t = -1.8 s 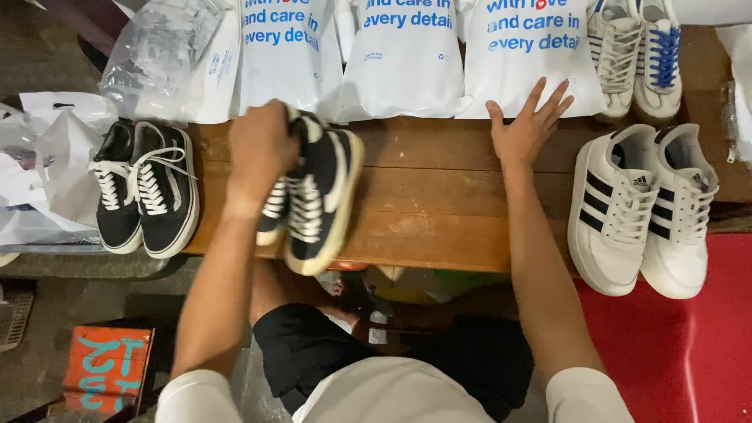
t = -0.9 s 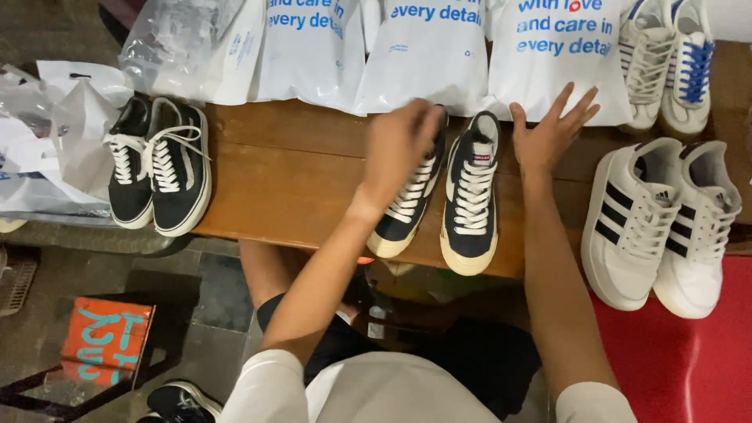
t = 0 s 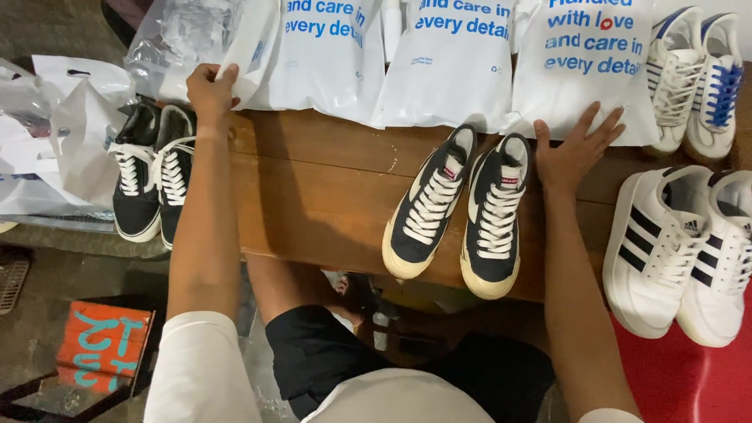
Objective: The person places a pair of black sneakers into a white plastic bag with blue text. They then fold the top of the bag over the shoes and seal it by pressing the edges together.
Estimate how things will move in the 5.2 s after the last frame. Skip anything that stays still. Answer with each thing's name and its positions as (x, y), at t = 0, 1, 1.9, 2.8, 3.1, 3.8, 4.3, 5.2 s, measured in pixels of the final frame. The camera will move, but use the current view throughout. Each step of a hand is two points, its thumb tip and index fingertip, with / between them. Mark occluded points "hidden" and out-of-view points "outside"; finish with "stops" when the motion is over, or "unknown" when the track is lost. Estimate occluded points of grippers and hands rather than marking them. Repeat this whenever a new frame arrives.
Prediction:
pair of black high-top sneakers with cream toe caps: (463, 209) (463, 209) (463, 209) (463, 209) (463, 209) (459, 206) (448, 204) (447, 205)
small white spray bottle: (391, 29) (391, 29) (391, 29) (391, 29) (400, 0) (400, 190) (393, 187) (495, 253)
white plastic bag with blue text: (249, 45) (229, 48) (236, 54) (248, 50) stops
left hand: (232, 64)/(224, 78) (200, 58)/(200, 57) (281, 91)/(280, 79) (400, 22)/(384, 12) (413, 4)/outside (421, 212)/(402, 184) (421, 213)/(403, 179) (347, 188)/(347, 166)
right hand: (538, 118)/(600, 101) (542, 119)/(603, 102) (541, 119)/(603, 101) (537, 118)/(599, 98) (537, 115)/(602, 97) (487, 236)/(524, 197) (441, 230)/(498, 209) (486, 265)/(557, 203)

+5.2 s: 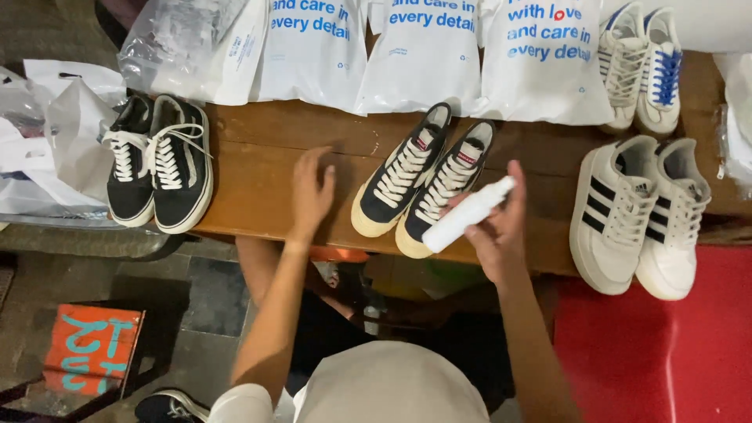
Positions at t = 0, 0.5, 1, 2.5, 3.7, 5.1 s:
small white spray bottle: (468, 216) (529, 201) (482, 216) (625, 198) (387, 195) (532, 165)
right hand: (459, 227)/(519, 166) (549, 178)/(516, 166) (503, 199)/(501, 153) (636, 192)/(640, 172) (396, 213)/(376, 186) (518, 166)/(527, 124)

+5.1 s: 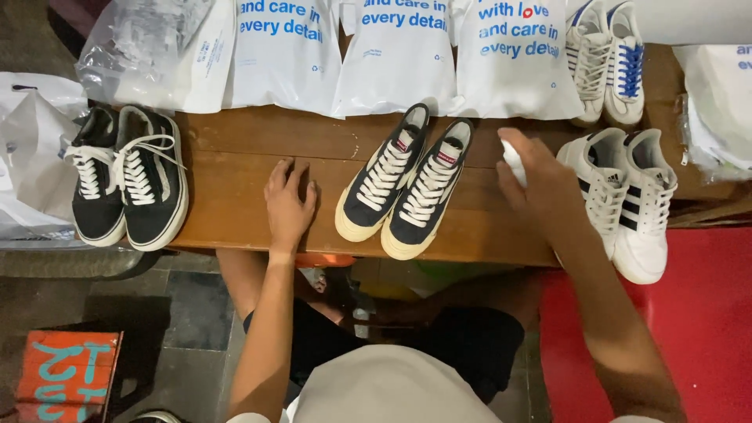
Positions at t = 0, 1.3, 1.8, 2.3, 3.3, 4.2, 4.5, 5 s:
small white spray bottle: (513, 162) (454, 139) (380, 177) (326, 3) (342, 1) (347, 19) stops
white plastic bag with blue text: (211, 56) (211, 56) (211, 56) (211, 56) (211, 56) (197, 48) stops
left hand: (311, 183)/(307, 164) (314, 184)/(311, 167) (386, 193)/(372, 159) (334, 19)/outside (350, 16)/outside (170, 74)/(183, 65) (209, 80)/(185, 49) (227, 82)/(206, 94)
right hand: (500, 163)/(506, 122) (433, 157)/(452, 110) (378, 211)/(403, 132) (487, 176)/(524, 157) stops

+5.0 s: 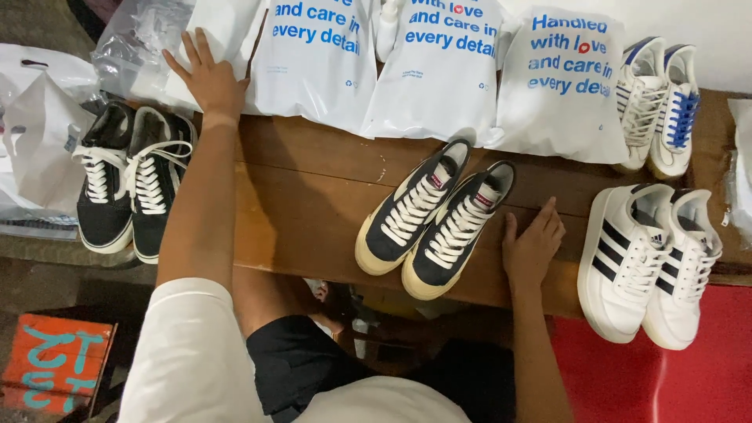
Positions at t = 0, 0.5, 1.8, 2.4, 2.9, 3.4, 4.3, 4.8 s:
pair of black high-top sneakers with cream toe caps: (437, 220) (437, 220) (437, 220) (437, 220) (437, 220) (437, 220) (438, 222) (457, 235)
white plastic bag with blue text: (217, 41) (218, 25) (222, 31) (219, 34) (217, 38) (275, 121) (278, 141) (289, 135)
left hand: (249, 79)/(226, 90) (209, 62)/(216, 71) outside unknown
right hand: (512, 214)/(554, 199) (511, 215)/(554, 200) (512, 212)/(554, 197) (512, 210)/(554, 195) (510, 209)/(551, 196) (513, 214)/(548, 198) (518, 112)/(445, 128) (544, 143)/(480, 162)

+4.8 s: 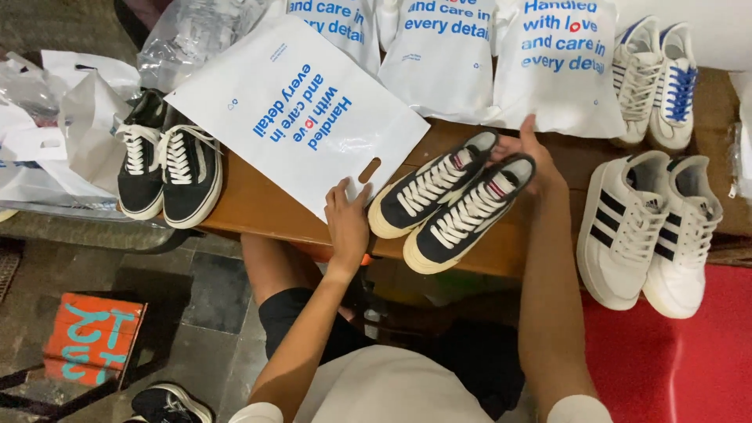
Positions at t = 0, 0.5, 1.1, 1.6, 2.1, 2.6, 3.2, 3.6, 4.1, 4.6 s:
pair of black high-top sneakers with cream toe caps: (452, 202) (485, 226) (491, 226) (498, 224) (497, 223) (496, 223) (496, 221) (493, 222) (488, 220) (487, 218)
white plastic bag with blue text: (298, 115) (308, 119) (320, 136) (325, 134) (322, 135) (321, 136) (321, 136) (321, 136) (307, 134) (308, 133)
left hand: (358, 202)/(370, 188) (375, 211)/(382, 187) (403, 220)/(394, 193) (392, 223)/(399, 198) (393, 224)/(397, 199) (426, 241)/(410, 202) (443, 215)/(452, 197) (424, 209)/(424, 184) (391, 215)/(386, 200) (385, 195)/(382, 199)
right hand: (534, 113)/(478, 139) (604, 166)/(539, 158) (601, 214)/(611, 201) (605, 214)/(596, 191) (596, 182)/(556, 165) (588, 168)/(528, 165) (601, 200)/(564, 181) (598, 212)/(576, 201) (551, 241)/(547, 205) (549, 237)/(552, 211)

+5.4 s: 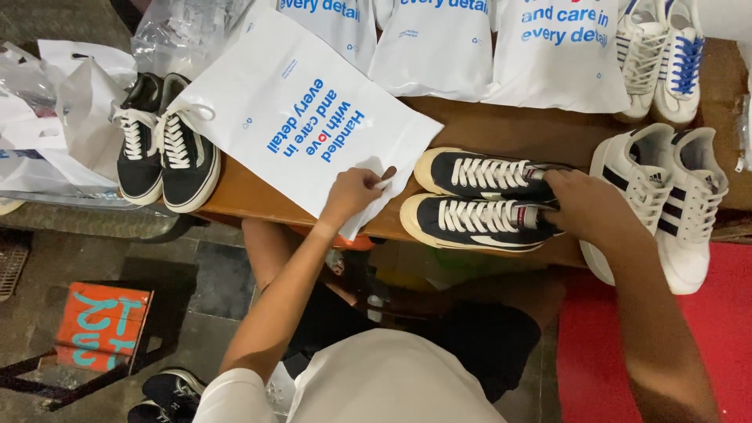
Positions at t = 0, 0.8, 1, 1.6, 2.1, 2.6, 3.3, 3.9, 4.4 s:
pair of black high-top sneakers with cream toe caps: (485, 200) (520, 212) (519, 210) (498, 196) (466, 199) (449, 199) (456, 202) (444, 201) (455, 200)
white plastic bag with blue text: (305, 120) (317, 124) (325, 126) (334, 141) (332, 155) (308, 159) (324, 153) (320, 154) (339, 168)
left hand: (381, 189)/(382, 187) (391, 177)/(398, 156) (399, 179)/(408, 158) (421, 190)/(426, 169) (436, 187)/(439, 165) (423, 176)/(425, 141) (453, 146)/(456, 144) (360, 241)/(354, 243) (414, 223)/(387, 212)
right hand: (548, 216)/(550, 191) (582, 205)/(570, 183) (589, 198)/(582, 184) (552, 181)/(567, 187) (506, 190)/(513, 188) (476, 203)/(485, 205) (475, 209)/(477, 205) (474, 206)/(482, 211) (469, 190)/(478, 202)

